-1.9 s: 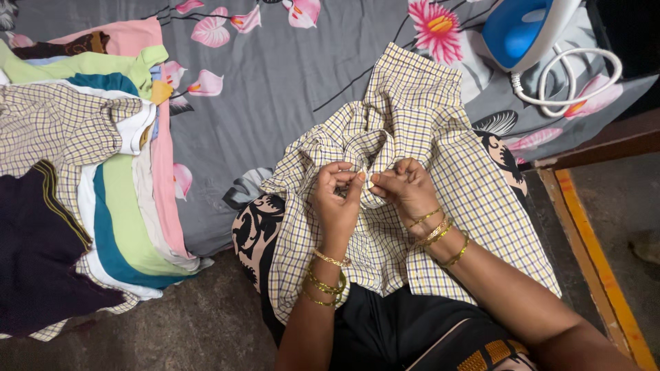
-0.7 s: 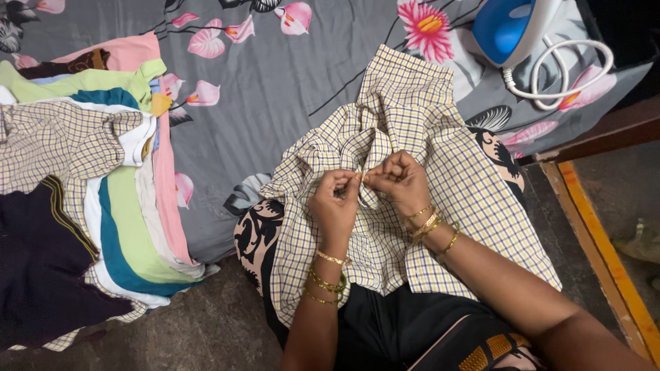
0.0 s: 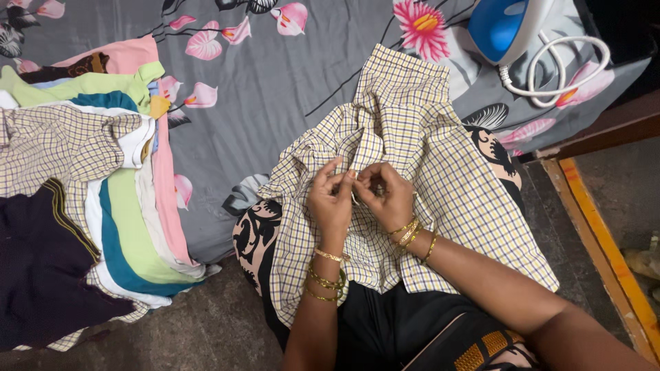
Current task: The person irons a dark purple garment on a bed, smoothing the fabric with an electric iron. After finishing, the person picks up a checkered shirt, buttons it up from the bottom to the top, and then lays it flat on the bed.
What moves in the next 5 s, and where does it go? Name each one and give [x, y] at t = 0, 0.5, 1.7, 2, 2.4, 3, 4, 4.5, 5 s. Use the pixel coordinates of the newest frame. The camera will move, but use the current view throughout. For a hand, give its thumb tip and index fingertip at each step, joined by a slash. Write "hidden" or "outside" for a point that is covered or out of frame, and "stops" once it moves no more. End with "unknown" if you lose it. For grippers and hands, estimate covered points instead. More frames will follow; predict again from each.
cream checkered short-sleeved shirt: [410, 170] [410, 170] [407, 172] [398, 205] [394, 207] [395, 209] [394, 211] [378, 201] [353, 137]
left hand: [351, 174]/[341, 161] [344, 173]/[326, 158] [348, 170]/[333, 157] [356, 172]/[346, 164] [355, 172]/[354, 170] [347, 173]/[353, 169] [357, 208]/[343, 185] [272, 151]/[273, 124] [243, 119]/[200, 87]
right hand: [355, 181]/[366, 176] [350, 187]/[354, 175] [358, 177]/[355, 172] [368, 169]/[365, 169] [367, 169]/[364, 168] [360, 171]/[355, 169] [383, 179]/[388, 175] [411, 111]/[396, 115] [352, 68]/[345, 34]

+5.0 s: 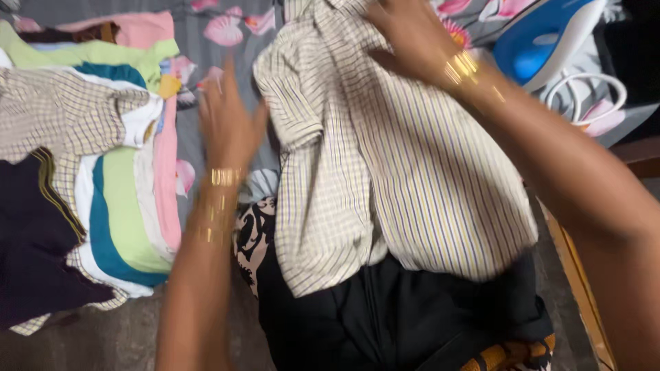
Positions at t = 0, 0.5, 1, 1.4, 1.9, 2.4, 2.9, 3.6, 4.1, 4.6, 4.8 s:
cream checkered short-sleeved shirt: [373, 139] [367, 142] [378, 160] [383, 172] [380, 169] [378, 170] [379, 167] stops
left hand: [264, 111]/[225, 74] [313, 224]/[291, 219] [231, 252]/[223, 243] [273, 256]/[253, 242] [372, 257]/[358, 254] [371, 252]/[362, 253] [397, 240]/[392, 239] [401, 241]/[398, 237] [397, 239]/[397, 237] [396, 237]/[396, 231] [399, 236]/[395, 231]
right hand: [381, 71]/[378, 37] [463, 187]/[494, 161] [558, 175]/[561, 168] [512, 195]/[528, 179] [405, 243]/[413, 228] [417, 240]/[419, 231] [429, 240]/[431, 224] [418, 243]/[427, 231] [413, 242]/[422, 231] [411, 241]/[418, 228] [405, 238]/[413, 227]

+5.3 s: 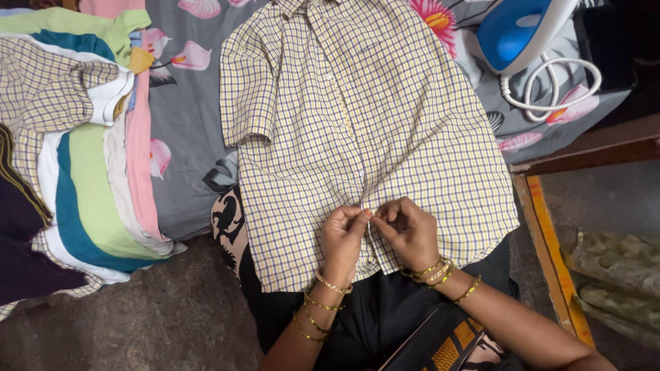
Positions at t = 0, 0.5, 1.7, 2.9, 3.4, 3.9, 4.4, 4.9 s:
left hand: [367, 210]/[365, 211] [368, 211]/[365, 208] [384, 229]/[374, 228] [367, 180]/[363, 180] [365, 180]/[361, 177] [360, 177]/[360, 172] [356, 175]/[353, 171] [352, 177]/[348, 170]
right hand: [375, 219]/[391, 218] [383, 213]/[395, 211] [369, 191]/[380, 174] [375, 181]/[377, 176] [377, 171]/[374, 177] [369, 177]/[374, 175] [363, 180]/[369, 178] [362, 180]/[365, 180]

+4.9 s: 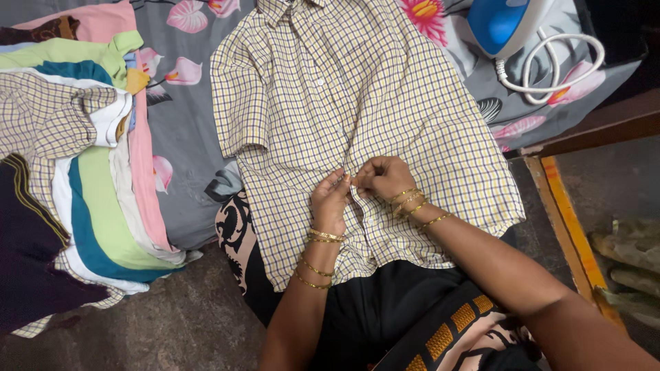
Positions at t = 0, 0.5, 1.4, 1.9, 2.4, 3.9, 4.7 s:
cream checkered short-sleeved shirt: [359, 142] [359, 144] [358, 140] [354, 127] stops
left hand: [348, 177]/[345, 170] [352, 175]/[355, 181] [391, 210]/[359, 191] [384, 252]/[375, 233] [370, 181]/[362, 178] [352, 155]/[350, 152] [352, 155]/[351, 151]
right hand: [357, 180]/[360, 180] [360, 175]/[363, 173] [356, 151]/[362, 144] [361, 153]/[370, 147] [367, 157]/[376, 155] [361, 155]/[364, 150] [359, 155]/[363, 155]

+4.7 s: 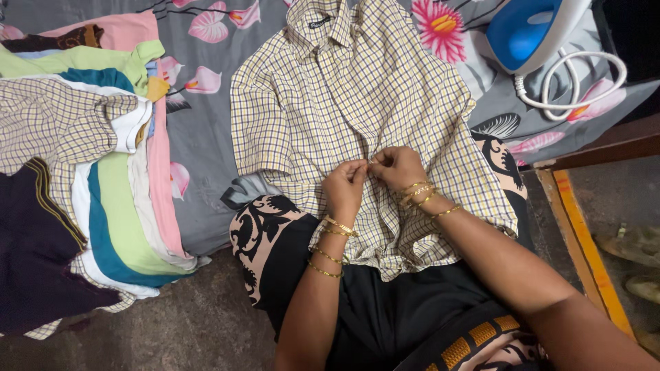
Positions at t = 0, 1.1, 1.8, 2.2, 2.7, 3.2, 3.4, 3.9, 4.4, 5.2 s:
left hand: [365, 166]/[363, 162] [359, 167]/[357, 160] [356, 167]/[356, 159] [360, 168]/[359, 158] [360, 165]/[358, 156] [358, 162]/[358, 157] [357, 160]/[357, 158] [351, 160]/[352, 161] [351, 163]/[351, 164] [329, 159]/[314, 153]
right hand: [371, 166]/[375, 166] [367, 163]/[368, 164] [367, 164]/[369, 162] [365, 165]/[370, 163] [373, 156]/[372, 160] [366, 161]/[370, 158] [361, 163]/[368, 160] [357, 167]/[364, 163] [364, 164]/[363, 164] [431, 105]/[444, 95]

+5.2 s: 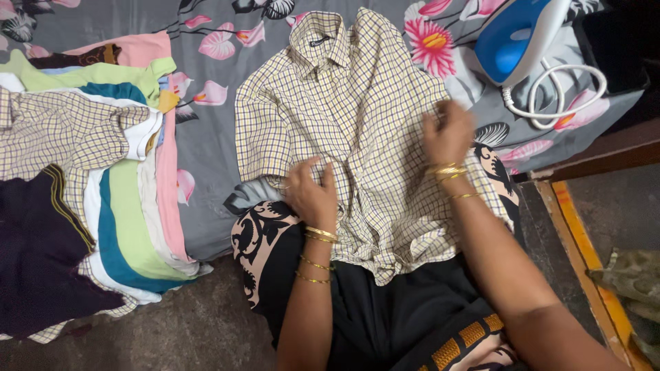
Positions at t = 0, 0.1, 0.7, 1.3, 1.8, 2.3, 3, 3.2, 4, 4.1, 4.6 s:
cream checkered short-sleeved shirt: [363, 149] [364, 150] [355, 164] [360, 168] [364, 155] [364, 158] stops
left hand: [329, 166]/[316, 161] [310, 171]/[290, 159] [253, 220]/[242, 192] [304, 181]/[303, 171] [342, 180]/[352, 161] [359, 175]/[353, 169] [355, 168]/[352, 167] [354, 167]/[351, 166] [349, 167]/[347, 163] stops
right hand: [425, 117]/[436, 108] [439, 112]/[465, 99] [484, 144]/[481, 135] [375, 167]/[391, 152] [352, 174]/[365, 162] [365, 170]/[372, 172] [365, 169]/[369, 171] [365, 169]/[367, 167] [360, 165]/[359, 167] [357, 166]/[359, 167] [351, 170]/[359, 171]

